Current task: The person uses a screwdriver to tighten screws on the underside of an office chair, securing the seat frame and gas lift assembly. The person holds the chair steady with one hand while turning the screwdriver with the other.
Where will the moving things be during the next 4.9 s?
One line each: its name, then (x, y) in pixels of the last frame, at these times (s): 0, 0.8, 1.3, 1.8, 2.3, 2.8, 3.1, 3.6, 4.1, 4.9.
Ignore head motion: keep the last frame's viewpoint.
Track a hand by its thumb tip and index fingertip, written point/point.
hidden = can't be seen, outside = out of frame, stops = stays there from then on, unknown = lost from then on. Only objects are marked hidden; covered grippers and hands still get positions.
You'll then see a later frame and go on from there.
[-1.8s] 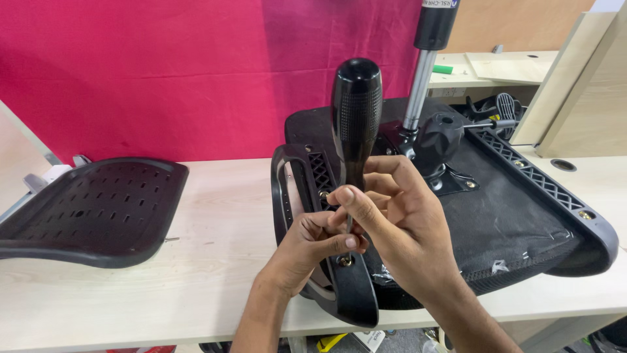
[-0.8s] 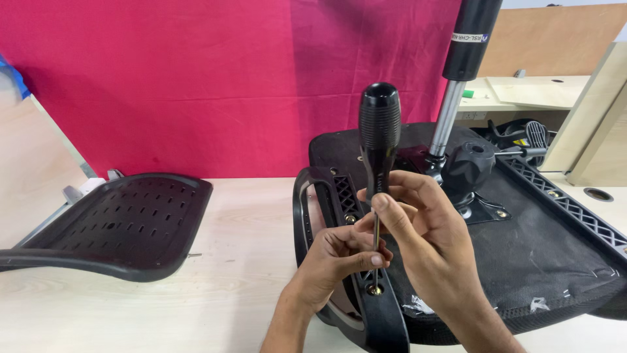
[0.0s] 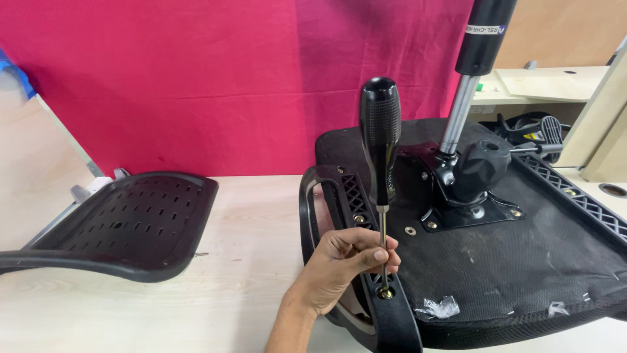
black-handled screwdriver: (381, 157) (417, 152) (411, 151) (400, 141) (397, 141) (420, 140) (411, 139) (424, 137) (411, 137) (399, 133)
right hand: (497, 172)/(501, 159) (572, 107)/(564, 83) (600, 117)/(593, 87) (500, 151)/(491, 116) (384, 214)/(397, 179) (394, 222)/(397, 198) (398, 222)/(392, 208) (402, 225)/(400, 203) (399, 228)/(397, 207) (393, 227)/(393, 206)

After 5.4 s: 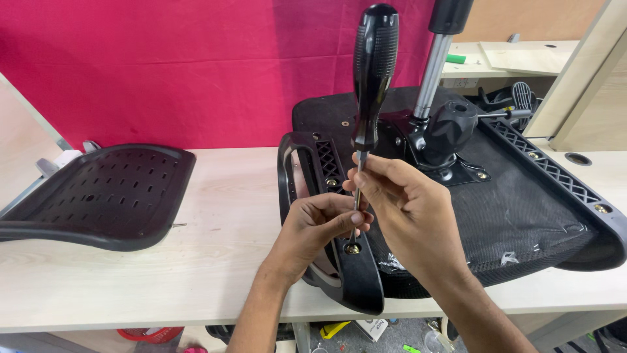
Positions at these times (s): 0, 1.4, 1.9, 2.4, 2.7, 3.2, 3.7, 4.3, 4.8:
right hand: (364, 179)/(356, 164) (361, 176)/(357, 167) (362, 177)/(360, 162) (364, 179)/(361, 161) (360, 181)/(361, 163) (359, 180)/(359, 165) (358, 184)/(355, 162) (361, 179)/(359, 160) (367, 168)/(364, 153)

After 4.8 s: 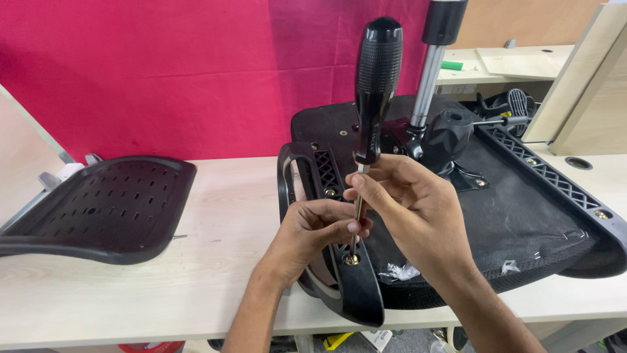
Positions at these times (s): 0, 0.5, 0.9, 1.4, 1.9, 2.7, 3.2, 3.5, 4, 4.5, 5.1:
left hand: (358, 225)/(362, 217) (359, 222)/(369, 217) (361, 223)/(370, 220) (359, 221)/(368, 214) (357, 214)/(374, 212) (356, 216)/(370, 211) (353, 211)/(370, 212) (353, 213)/(371, 213) (355, 213)/(369, 211) stops
right hand: (363, 181)/(361, 166) (372, 165)/(363, 146) (375, 162)/(375, 133) (382, 161)/(375, 135) (378, 158)/(368, 136) (386, 153)/(369, 141) (373, 155)/(369, 135) (376, 154)/(364, 138) (371, 155)/(360, 134) (355, 164)/(359, 137) (365, 163)/(363, 132)

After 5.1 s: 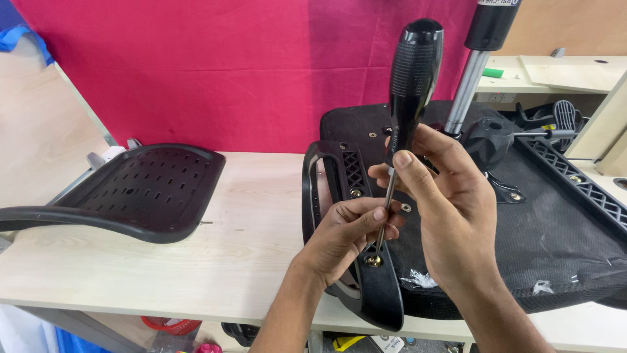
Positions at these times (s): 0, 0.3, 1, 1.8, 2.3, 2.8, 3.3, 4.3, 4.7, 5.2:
black-handled screwdriver: (409, 105) (409, 103) (418, 104) (413, 109) (413, 110) (421, 106) (407, 102) (421, 101) (424, 100) (519, 101)
left hand: (385, 210)/(397, 210) (384, 211)/(398, 210) (388, 209)/(402, 211) (390, 213)/(401, 210) (386, 212)/(398, 208) (384, 213)/(399, 210) (382, 211)/(396, 210) (387, 212)/(397, 210) (392, 216)/(399, 212) (439, 214)/(442, 208)
right hand: (405, 160)/(404, 129) (400, 160)/(400, 132) (400, 163)/(410, 135) (411, 162)/(420, 132) (401, 165)/(402, 140) (403, 162)/(404, 132) (401, 163)/(404, 137) (425, 156)/(404, 134) (425, 154)/(402, 137) (493, 156)/(479, 127)

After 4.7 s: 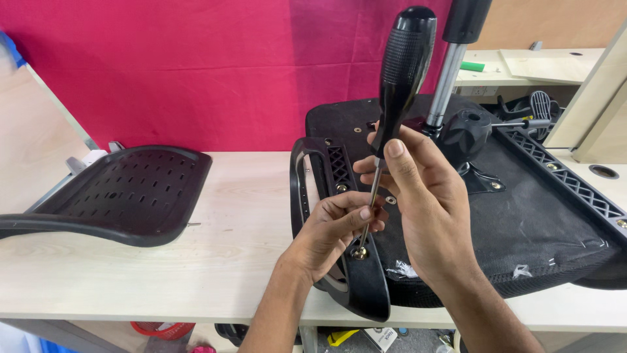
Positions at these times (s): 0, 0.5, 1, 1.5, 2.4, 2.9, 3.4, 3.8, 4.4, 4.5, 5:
black-handled screwdriver: (399, 94) (487, 93) (620, 87) outside outside outside outside outside outside outside outside
left hand: (373, 210)/(380, 205) (417, 206)/(420, 200) (540, 220)/(532, 214) (599, 195)/(589, 190) outside/(618, 182) outside outside outside outside outside outside/(619, 186)
right hand: (399, 147)/(378, 131) (463, 148)/(451, 119) (603, 139)/(582, 118) outside outside outside outside outside outside outside outside

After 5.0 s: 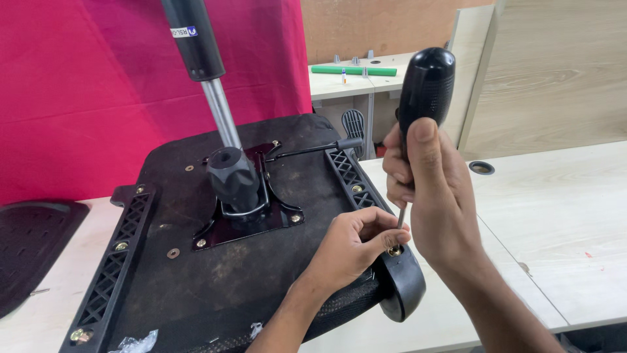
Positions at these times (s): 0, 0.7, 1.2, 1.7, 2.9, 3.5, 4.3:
black-handled screwdriver: (419, 118) (450, 132) (453, 130) (447, 108) (450, 116) (480, 138) (449, 125)
right hand: (432, 118)/(390, 149) (503, 109)/(439, 177) (505, 126)/(430, 175) (501, 101)/(427, 155) (495, 92)/(421, 150) (557, 108)/(478, 176) (512, 72)/(433, 144)

